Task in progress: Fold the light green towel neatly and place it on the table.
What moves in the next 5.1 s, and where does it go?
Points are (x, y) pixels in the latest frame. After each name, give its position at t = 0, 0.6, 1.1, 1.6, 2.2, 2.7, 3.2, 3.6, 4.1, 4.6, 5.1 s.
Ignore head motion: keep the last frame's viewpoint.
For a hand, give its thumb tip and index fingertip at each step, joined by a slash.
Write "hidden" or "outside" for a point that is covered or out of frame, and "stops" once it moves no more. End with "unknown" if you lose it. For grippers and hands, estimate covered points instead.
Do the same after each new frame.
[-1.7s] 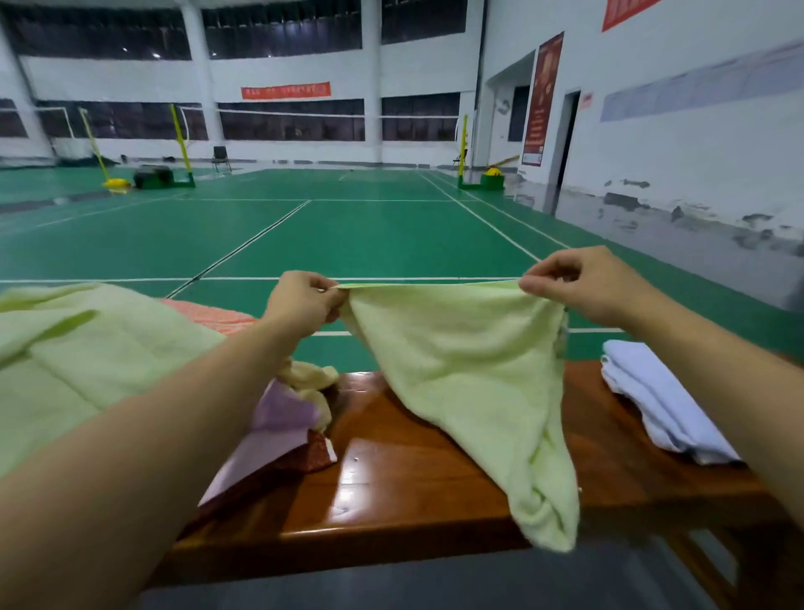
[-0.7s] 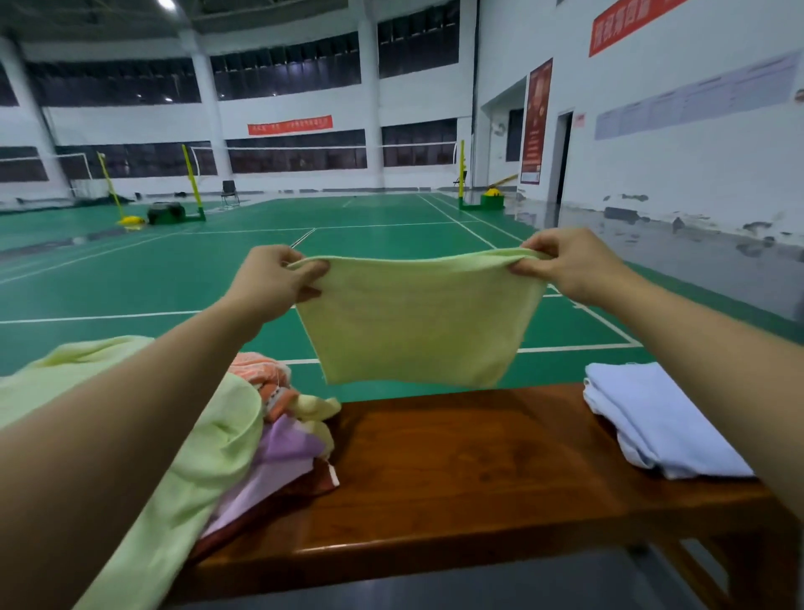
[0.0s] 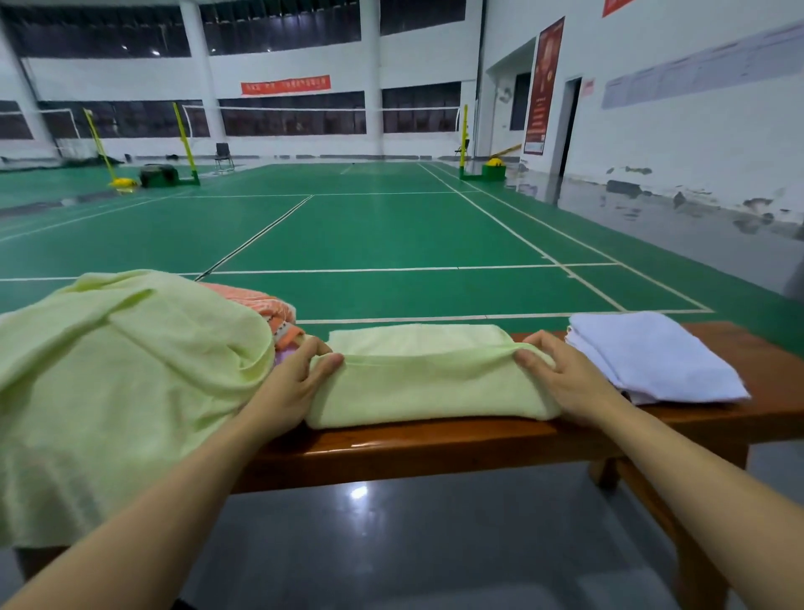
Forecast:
light green towel with striped trim: (430, 377) (435, 362) (432, 367) (437, 377) (447, 396) (449, 383) (439, 301) (440, 346) (442, 387) (423, 380) (439, 379)
left hand: (338, 356)/(332, 370) (364, 309)/(347, 320) (363, 322)/(334, 316) (434, 387)/(408, 345) (411, 372)/(367, 375) (417, 322)/(394, 328) (399, 253)/(394, 245) (404, 301)/(402, 282) (441, 395)/(430, 386) (377, 342)/(367, 336) (417, 350)/(404, 350)
right hand: (517, 352)/(519, 359) (498, 317)/(509, 327) (488, 326)/(519, 313) (434, 364)/(429, 351) (457, 368)/(504, 377) (461, 323)/(481, 321) (481, 262)/(485, 251) (456, 309)/(469, 282) (439, 347)/(431, 350) (451, 337)/(453, 336) (452, 355)/(444, 342)

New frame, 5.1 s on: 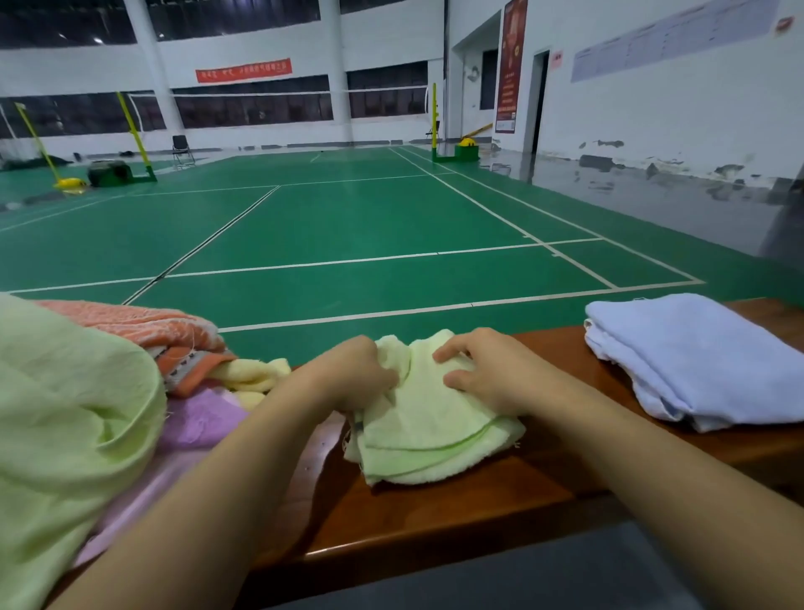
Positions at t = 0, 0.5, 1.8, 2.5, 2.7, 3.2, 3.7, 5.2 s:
light green towel with striped trim: (427, 413) (692, 317) (746, 334) stops
plain light green towel: (65, 428) (65, 428) (65, 428) outside outside (72, 482) (341, 307) (421, 199)
left hand: (393, 373)/(376, 373) (620, 283)/(600, 297) (490, 289)/(457, 259) outside outside (71, 247)/(70, 272) (176, 77)/(165, 117) outside/(141, 34)
right hand: (443, 375)/(431, 356) (687, 283)/(668, 266) (522, 298)/(526, 265) (24, 370)/(98, 330) (32, 331)/(74, 329) (280, 237)/(297, 264) (555, 34)/(590, 119) (597, 91)/(637, 103)

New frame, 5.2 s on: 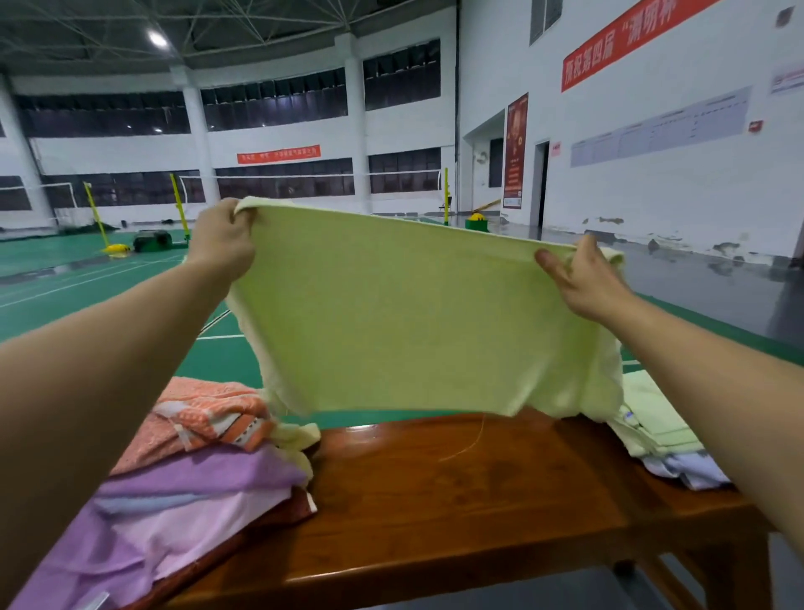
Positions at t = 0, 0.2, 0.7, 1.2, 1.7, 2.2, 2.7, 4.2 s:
plain light green towel: (421, 314) (412, 296) (391, 474) (397, 511) (399, 497) (380, 497) (388, 497) (396, 490)
left hand: (243, 204)/(252, 218) (230, 219)/(241, 234) (220, 518)/(236, 500) (279, 569)/(246, 561) (422, 489)/(397, 495) (624, 464)/(592, 458) (615, 451)/(600, 481) (524, 395)/(548, 403)
right hand: (536, 249)/(571, 249) (534, 253)/(571, 248) (544, 491)/(583, 495) (570, 456)/(604, 490) (566, 416)/(589, 436) (565, 397)/(593, 409) (560, 381)/(573, 399) (494, 329)/(513, 322)

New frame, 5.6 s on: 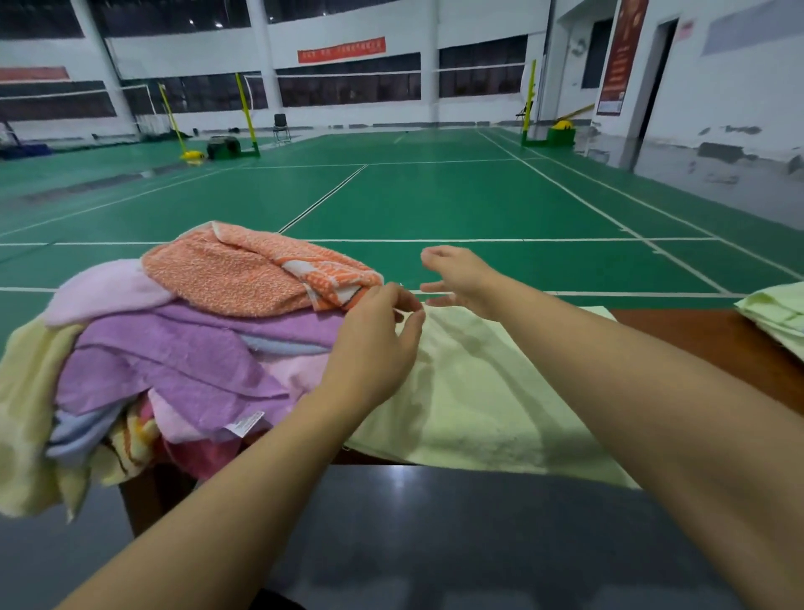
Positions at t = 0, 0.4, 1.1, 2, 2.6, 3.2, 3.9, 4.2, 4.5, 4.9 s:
plain light green towel: (484, 396) (506, 387) (519, 383) (569, 307) (585, 268) (558, 375) (557, 375) (560, 373) (569, 375) (576, 390)
left hand: (419, 312)/(415, 314) (412, 317)/(368, 291) (430, 280)/(411, 265) (432, 203)/(436, 200) (446, 198)/(441, 169) (448, 302)/(433, 281) (560, 363)/(536, 333) (562, 363)/(506, 347) (559, 346)/(514, 332) (559, 336)/(526, 311)
right hand: (423, 254)/(422, 254) (564, 327)/(610, 326) (631, 308)/(639, 321) (752, 217)/(757, 211) (767, 207)/(787, 185) (663, 328)/(685, 304) (571, 352)/(569, 329) (573, 350)/(574, 327) (577, 352)/(609, 348) (594, 312)/(588, 311)

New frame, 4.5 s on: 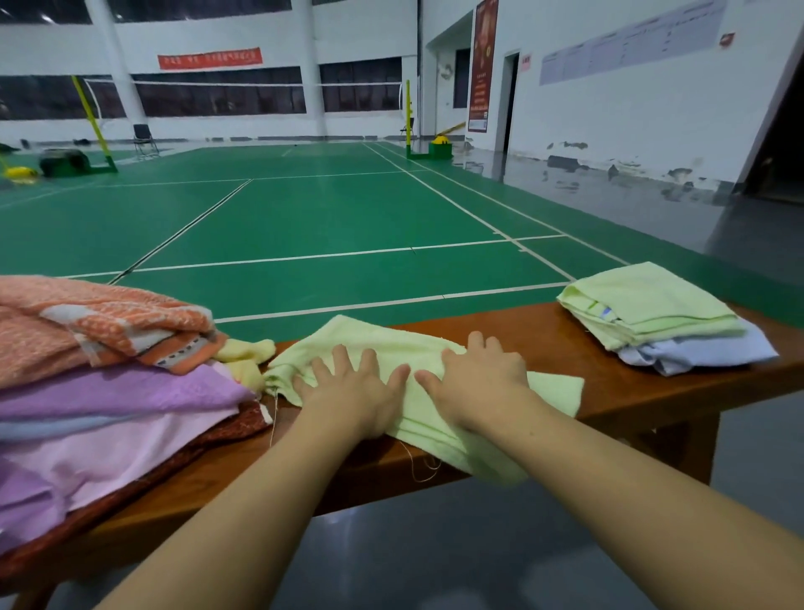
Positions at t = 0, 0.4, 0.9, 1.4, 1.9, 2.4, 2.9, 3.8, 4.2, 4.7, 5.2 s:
plain light green towel: (418, 390) (427, 401) (409, 413) (406, 408) (399, 408) (379, 307) (380, 396) (375, 378) (379, 383) (442, 355) (678, 276)
left hand: (403, 364)/(366, 353) (405, 351)/(379, 329) (397, 337)/(371, 309) (379, 362)/(330, 372) (348, 316)/(304, 302) (335, 263)/(316, 211) (338, 343)/(331, 313) (345, 376)/(361, 361) (350, 353)/(304, 377) (397, 319)/(360, 303) (626, 268)/(604, 260)
right hand: (420, 366)/(454, 355) (430, 324)/(430, 322) (404, 354)/(413, 332) (431, 352)/(474, 365) (428, 330)/(447, 324) (434, 267)/(451, 225) (405, 357)/(426, 313) (403, 373)/(406, 355) (409, 352)/(433, 346) (463, 330)/(451, 327) (659, 251)/(677, 270)

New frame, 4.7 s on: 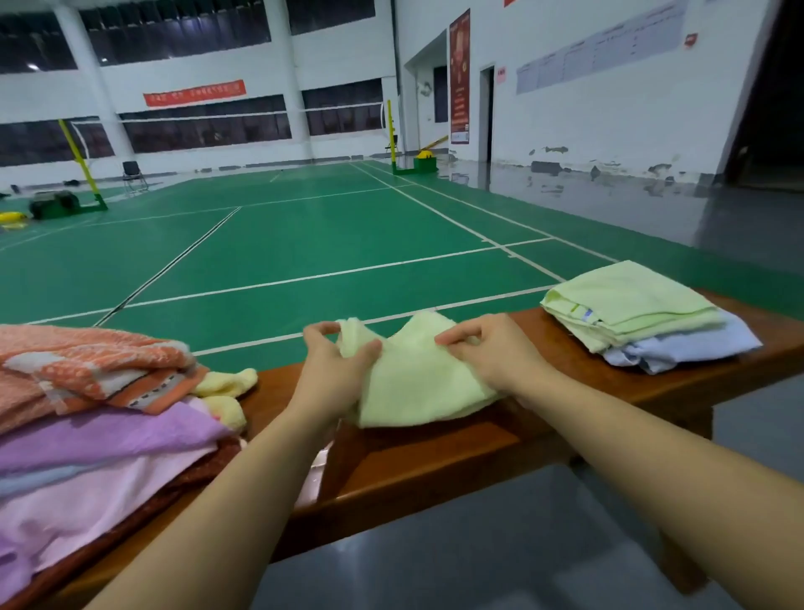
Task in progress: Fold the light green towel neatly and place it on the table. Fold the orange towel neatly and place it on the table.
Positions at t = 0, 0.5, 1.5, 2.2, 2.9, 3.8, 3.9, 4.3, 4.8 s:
plain light green towel: (418, 374) (672, 269) (636, 303) stops
orange patterned towel: (88, 371) (88, 371) (88, 371) outside (267, 357) (368, 387) (363, 384) (382, 381) (413, 381)
left hand: (377, 338)/(340, 325) (604, 269)/(583, 262) (389, 305)/(368, 273) (12, 376)/outside (237, 301)/(219, 332) (317, 313)/(312, 324) (294, 334)/(292, 338) (326, 385)/(294, 374) (333, 392)/(316, 393)
right hand: (446, 344)/(434, 342) (635, 250)/(656, 267) (435, 289)/(436, 254) (88, 349)/(149, 344) (306, 298)/(323, 322) (377, 362)/(388, 365) (383, 367)/(396, 360) (449, 371)/(472, 345) (506, 366)/(494, 339)

